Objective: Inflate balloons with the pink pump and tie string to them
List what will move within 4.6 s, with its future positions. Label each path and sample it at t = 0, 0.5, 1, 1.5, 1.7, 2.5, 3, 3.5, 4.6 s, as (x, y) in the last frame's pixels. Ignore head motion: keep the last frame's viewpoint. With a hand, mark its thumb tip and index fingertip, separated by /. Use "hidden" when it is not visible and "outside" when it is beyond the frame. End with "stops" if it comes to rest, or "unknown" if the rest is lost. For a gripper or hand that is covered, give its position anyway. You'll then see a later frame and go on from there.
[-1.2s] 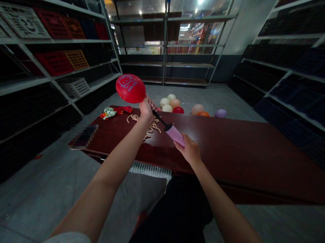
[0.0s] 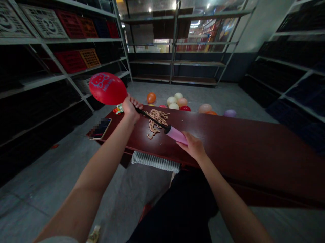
red Hello Kitty balloon: (108, 88) (153, 84) (135, 104) (114, 86) (125, 75) (141, 103) (114, 90) (149, 81) (116, 83)
pink hand pump: (171, 132) (182, 126) (172, 130) (171, 129) (178, 126) (173, 128) (172, 130) (183, 126) (177, 128)
left hand: (128, 91)/(130, 103) (169, 91)/(170, 103) (152, 109)/(151, 114) (134, 91)/(134, 99) (145, 77)/(146, 91) (159, 108)/(158, 113) (135, 96)/(135, 102) (167, 89)/(167, 101) (138, 84)/(140, 98)
right hand: (177, 141)/(180, 132) (183, 136)/(188, 129) (180, 139)/(181, 132) (179, 138)/(181, 132) (183, 136)/(186, 129) (180, 137)/(181, 130) (181, 139)/(181, 132) (185, 137)/(188, 129) (181, 138)/(185, 131)

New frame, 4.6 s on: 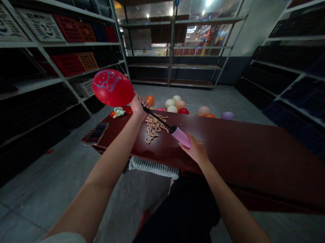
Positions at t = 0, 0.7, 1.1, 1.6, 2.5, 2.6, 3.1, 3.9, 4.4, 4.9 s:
red Hello Kitty balloon: (113, 88) (139, 106) (117, 110) (125, 78) (114, 103) (113, 106) (121, 78) (121, 109) (105, 89) (148, 92)
pink hand pump: (176, 132) (174, 133) (169, 137) (178, 129) (170, 136) (169, 137) (176, 130) (169, 136) (173, 133) (180, 130)
left hand: (136, 88)/(138, 102) (158, 110)/(158, 118) (138, 111)/(136, 116) (147, 81)/(148, 96) unknown

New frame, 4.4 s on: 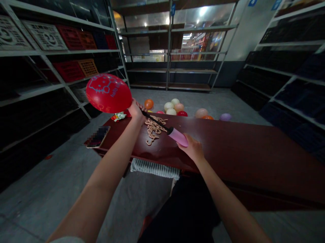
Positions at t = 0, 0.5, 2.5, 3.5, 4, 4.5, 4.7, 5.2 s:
red Hello Kitty balloon: (109, 93) (148, 95) hidden (154, 91) (124, 113) (117, 86) (128, 89) (142, 101)
pink hand pump: (173, 134) (180, 131) (168, 137) (182, 129) (170, 136) (172, 132) (176, 129) (175, 131)
left hand: (133, 95)/(136, 106) (168, 103)/(168, 113) unknown
right hand: (178, 142)/(181, 135) (180, 140)/(185, 133) (176, 145)/(177, 137) (182, 138)/(187, 130) (178, 143)/(179, 137) (179, 140)/(182, 135) (182, 138)/(185, 134) (179, 140)/(182, 135)

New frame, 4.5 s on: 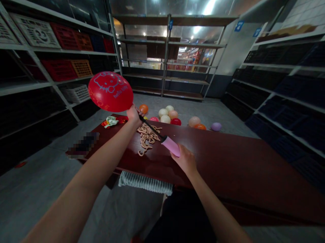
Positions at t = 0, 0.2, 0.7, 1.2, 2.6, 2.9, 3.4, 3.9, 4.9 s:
red Hello Kitty balloon: (111, 92) (123, 96) (137, 109) (97, 118) (96, 112) (99, 92) (142, 99) (102, 117) (129, 111)
pink hand pump: (167, 142) (171, 139) (169, 142) (162, 149) (162, 147) (169, 142) (173, 141) (163, 148) (166, 144)
left hand: (135, 102)/(135, 110) (146, 103)/(148, 111) (156, 120)/(156, 126) (127, 121)/(125, 127) (125, 118)/(124, 123) (132, 100)/(134, 112) (161, 119)/(160, 125) (130, 119)/(128, 124) (152, 121)/(150, 127)

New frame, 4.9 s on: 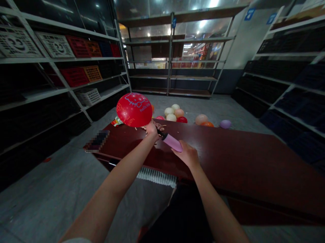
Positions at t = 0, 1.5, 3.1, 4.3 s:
red Hello Kitty balloon: (134, 110) (128, 117) (116, 118) (120, 116)
left hand: (155, 119)/(153, 125) (150, 120)/(148, 127) (141, 118)/(142, 124) (145, 120)/(144, 126)

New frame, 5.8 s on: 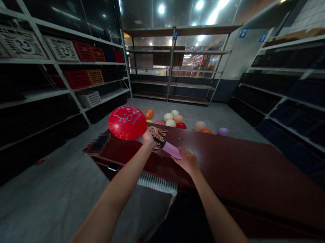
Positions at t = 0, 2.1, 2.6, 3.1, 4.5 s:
red Hello Kitty balloon: (127, 122) (122, 91) (149, 101) (117, 118) (124, 116)
pink hand pump: (169, 148) (176, 141) (178, 142) (168, 148) (168, 147)
left hand: (150, 127)/(150, 133) (147, 102)/(149, 111) (167, 120)/(167, 125) (142, 123)/(141, 129) (148, 124)/(146, 129)
right hand: (174, 155)/(177, 149) (180, 151)/(185, 147) (180, 149)/(184, 143) (174, 155)/(177, 149) (173, 154)/(177, 148)

